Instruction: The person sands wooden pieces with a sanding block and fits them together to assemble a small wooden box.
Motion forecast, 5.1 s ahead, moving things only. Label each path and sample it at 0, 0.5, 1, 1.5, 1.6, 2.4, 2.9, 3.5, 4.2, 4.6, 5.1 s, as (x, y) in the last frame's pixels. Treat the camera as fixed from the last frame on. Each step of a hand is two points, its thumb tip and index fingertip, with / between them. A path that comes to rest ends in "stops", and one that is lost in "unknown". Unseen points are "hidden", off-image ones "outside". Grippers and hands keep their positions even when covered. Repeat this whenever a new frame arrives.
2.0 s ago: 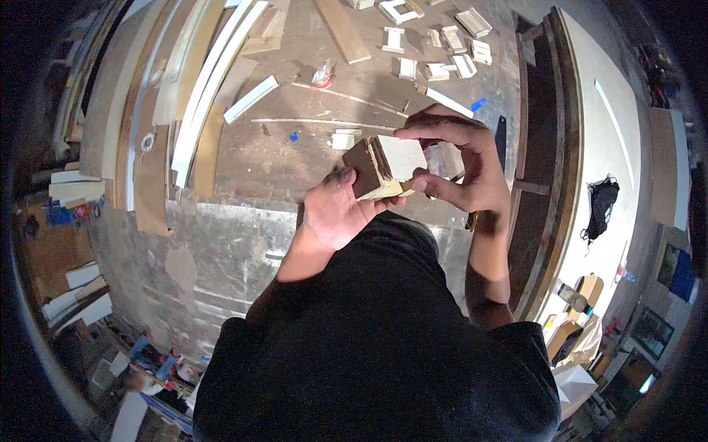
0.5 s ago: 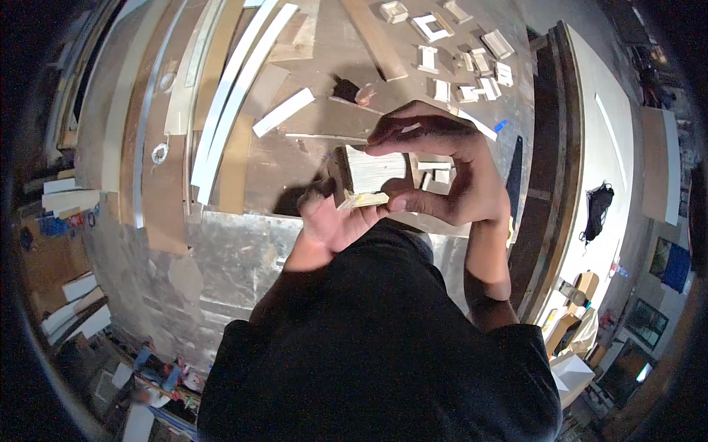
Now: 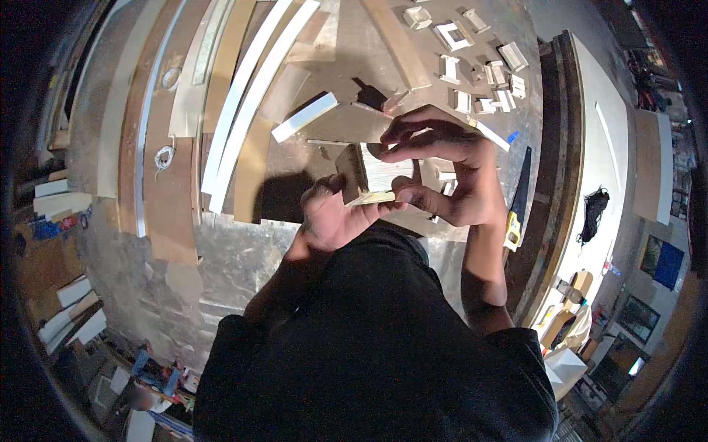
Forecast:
partly assembled small wooden box: (361, 179) (350, 169) (355, 163) (364, 173) (367, 177) (387, 210) (379, 190) (372, 184) (368, 189) (363, 189) (360, 186)
small flat plywood panel: (387, 168) (369, 155) (378, 144) (371, 156) (376, 162) (405, 203) (453, 172) (402, 180) (393, 172) (386, 178) (379, 182)
left hand: (319, 178)/(379, 148) (308, 162)/(363, 135) (317, 160)/(361, 128) (338, 179)/(364, 132) (344, 187)/(367, 134) (377, 233)/(396, 169) (380, 215)/(369, 161) (376, 204)/(354, 156) (367, 204)/(351, 157) (363, 202)/(355, 162) (361, 196)/(356, 161)
right hand: (400, 193)/(388, 157) (381, 179)/(368, 141) (391, 162)/(379, 128) (395, 186)/(374, 139) (401, 191)/(379, 147) (421, 219)/(406, 193) (457, 196)/(455, 160) (403, 169)/(388, 177) (377, 187)/(380, 177) (369, 186)/(374, 181) (394, 179)/(392, 182)

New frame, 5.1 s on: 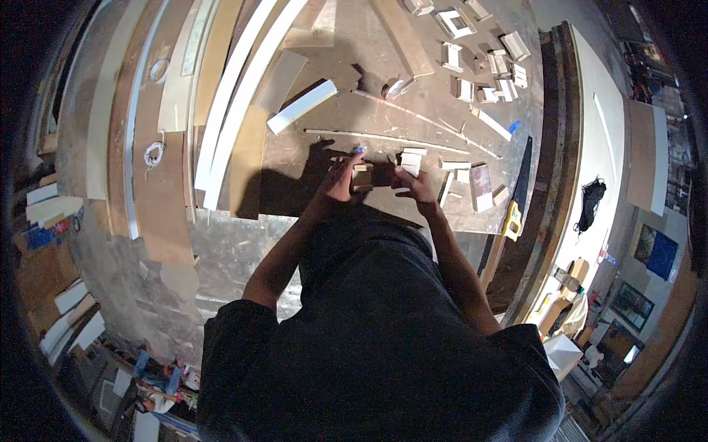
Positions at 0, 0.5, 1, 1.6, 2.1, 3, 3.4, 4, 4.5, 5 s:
small flat plywood panel: (383, 173) (422, 170) (367, 149) (383, 98) (381, 95) (398, 104) (395, 108) (386, 107) (446, 131) (567, 209)
wooden glue spreader stick: hidden hidden hidden hidden hidden hidden (422, 95) (431, 88) (511, 122) (598, 215)
left hand: (365, 189)/(360, 152) (368, 189)/(359, 154) (362, 156)/(360, 149) (388, 114)/(389, 112) (386, 113)/(387, 113) (398, 120)/(396, 127) (401, 124)/(402, 123) (396, 121)/(397, 114) (448, 132)/(441, 122) (572, 211)/(563, 187)
right hand: (399, 170)/(396, 173) (443, 154)/(410, 157) (371, 152)/(366, 144) (397, 81)/(406, 85) (395, 86)/(398, 85) (424, 89)/(424, 91) (427, 94)/(430, 95) (444, 83)/(444, 91) (533, 131)/(522, 129) (608, 225)/(602, 209)

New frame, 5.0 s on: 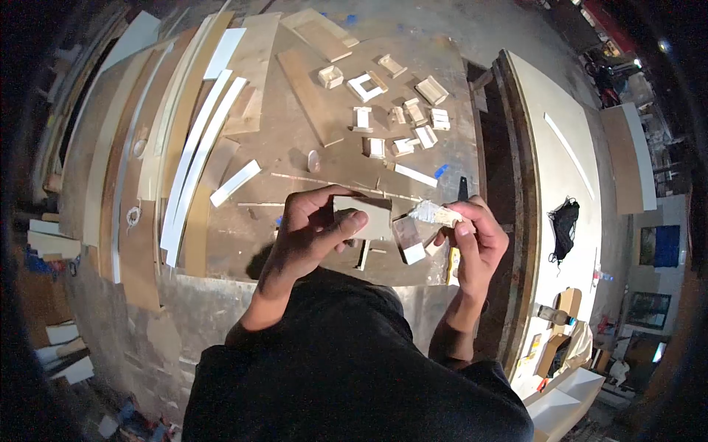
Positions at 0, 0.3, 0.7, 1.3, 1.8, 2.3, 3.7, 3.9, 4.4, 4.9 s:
small flat plywood panel: (364, 218) (419, 257) (456, 277) (394, 255) (310, 269) (289, 243) (405, 236) (414, 238) (420, 253) (391, 234)
sanding block: (408, 239) (408, 239) (408, 239) (408, 239) (408, 239) hidden (424, 237) (452, 239) (433, 244) (431, 242)
wooden glue spreader stick: (438, 215) (467, 255) (502, 272) (478, 227) (329, 168) (309, 157) hidden hidden hidden hidden
left hand: (361, 216)/(360, 197) (420, 249)/(421, 239) (457, 279)/(456, 265) (391, 255)/(391, 247) (304, 269)/(306, 270) (288, 240)/(288, 240) (403, 237)/(396, 235) (413, 240)/(411, 230) (423, 250)/(418, 244) (383, 237)/(381, 229)
right hand: (459, 222)/(448, 207) (488, 260)/(485, 244) (517, 278)/(517, 265) (486, 245)/(480, 232) (334, 167)/(347, 172) (308, 154)/(324, 152) (419, 253)/(426, 242) (449, 261)/(450, 238) (420, 280)/(457, 228) (414, 286)/(449, 230)

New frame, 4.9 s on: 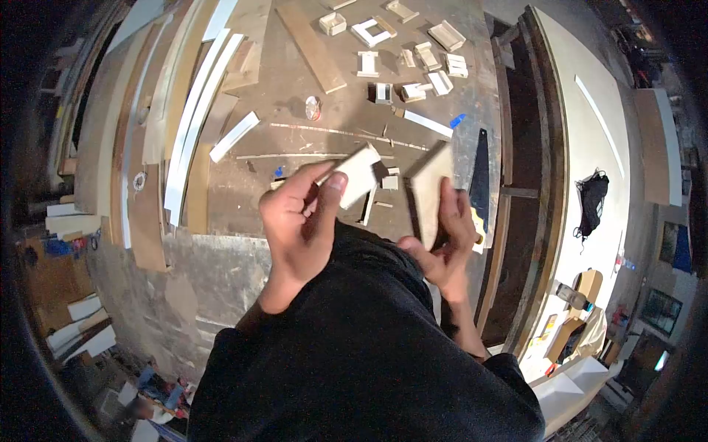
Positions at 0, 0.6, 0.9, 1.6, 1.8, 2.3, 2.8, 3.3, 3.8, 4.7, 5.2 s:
small flat plywood panel: (354, 176) (324, 180) (345, 195) (339, 196) (334, 198) (330, 189) (333, 194) (349, 208) (348, 213) (313, 178) (319, 163)
sanding block: (428, 193) (406, 194) (383, 168) (384, 185) (382, 198) (412, 203) (382, 191) (392, 183) (392, 193) hidden hidden
left hand: (340, 179)/(342, 170) (305, 183)/(310, 173) (341, 194)/(337, 188) (328, 193)/(326, 188) (326, 189)/(328, 185) (312, 184)/(317, 180) (325, 191)/(327, 183) (346, 208)/(344, 199) (344, 208)/(340, 199) (293, 170)/(309, 169) (303, 172)/(314, 163)
right hand: (393, 246)/(444, 177) (378, 236)/(412, 179) (357, 222)/(401, 149) (367, 243)/(397, 168) (366, 246)/(394, 175) (378, 254)/(423, 184) (356, 238)/(396, 175) (361, 240)/(409, 165) (367, 246)/(412, 170) (421, 258)/(455, 190) (436, 267)/(464, 195)

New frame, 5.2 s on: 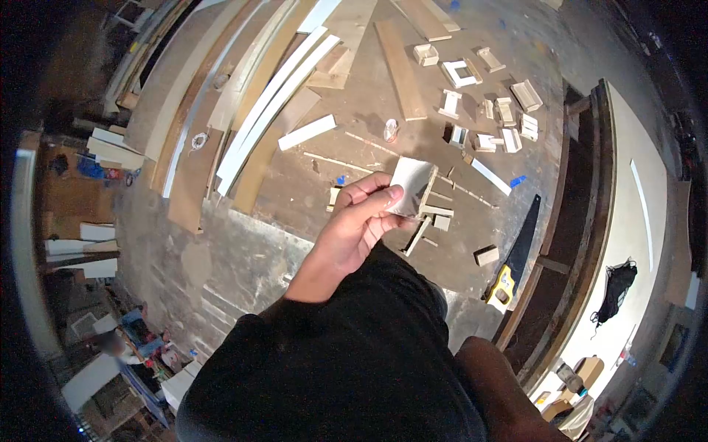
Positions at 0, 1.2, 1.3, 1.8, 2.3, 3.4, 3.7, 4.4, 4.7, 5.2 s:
small flat plywood panel: (410, 187) (446, 194) (448, 196) (438, 173) (438, 197) (447, 208) (447, 195) (444, 162) (464, 185) (455, 169)
sanding block: hidden (473, 226) (476, 233) (476, 234) (495, 224) (478, 206) (486, 232) (450, 228) (488, 213) (436, 232)
left hand: (394, 190)/(405, 185) (444, 199)/(442, 194) (445, 202)/(444, 196) (433, 180)/(427, 183) (433, 207)/(420, 216) (448, 220)/(442, 217) (442, 197)/(435, 201) (443, 166)/(433, 174) (463, 187)/(453, 193) (452, 170)/(448, 174)
right hand: (481, 310)/(518, 253) (448, 282)/(481, 210) (448, 278)/(484, 209) (446, 282)/(490, 215) (451, 245)/(512, 203) (453, 248)/(497, 193) (472, 257)/(497, 222) (448, 258)/(470, 211) (473, 255)/(503, 195) (434, 261)/(451, 215)

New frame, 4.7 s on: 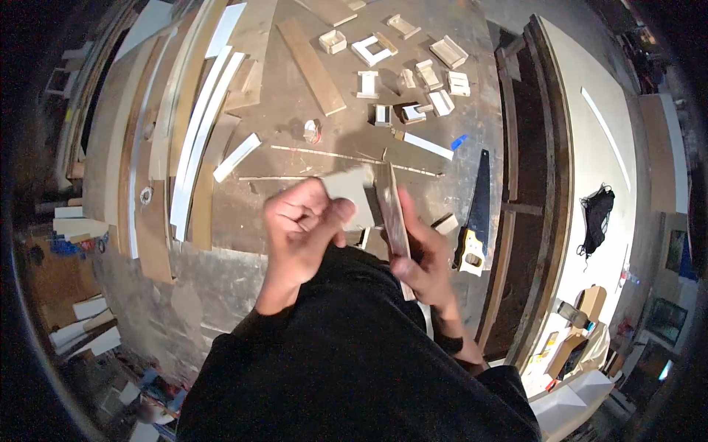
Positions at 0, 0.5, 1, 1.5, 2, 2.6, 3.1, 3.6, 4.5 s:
small flat plywood panel: (351, 199) (334, 187) (358, 202) (350, 201) (353, 233) (354, 234) (366, 244) (348, 226) (349, 267)
sanding block: (393, 215) (356, 239) (395, 240) (399, 255) (401, 236) (404, 226) (409, 231) (389, 239) (415, 238)
left hand: (350, 202)/(340, 212) (328, 192)/(330, 194) (350, 200)/(350, 206) (347, 207)/(345, 214) (366, 236)/(354, 218) (355, 228)/(355, 210) (371, 240)/(371, 218) (348, 232)/(345, 217) (347, 266)/(345, 244)
right hand: (386, 263)/(407, 190) (360, 269)/(370, 216) (393, 290)/(390, 217) (415, 299)/(386, 225) (391, 281)/(417, 210) (389, 259)/(422, 210) (372, 259)/(428, 202) (359, 281)/(407, 222) (382, 265)/(429, 221)

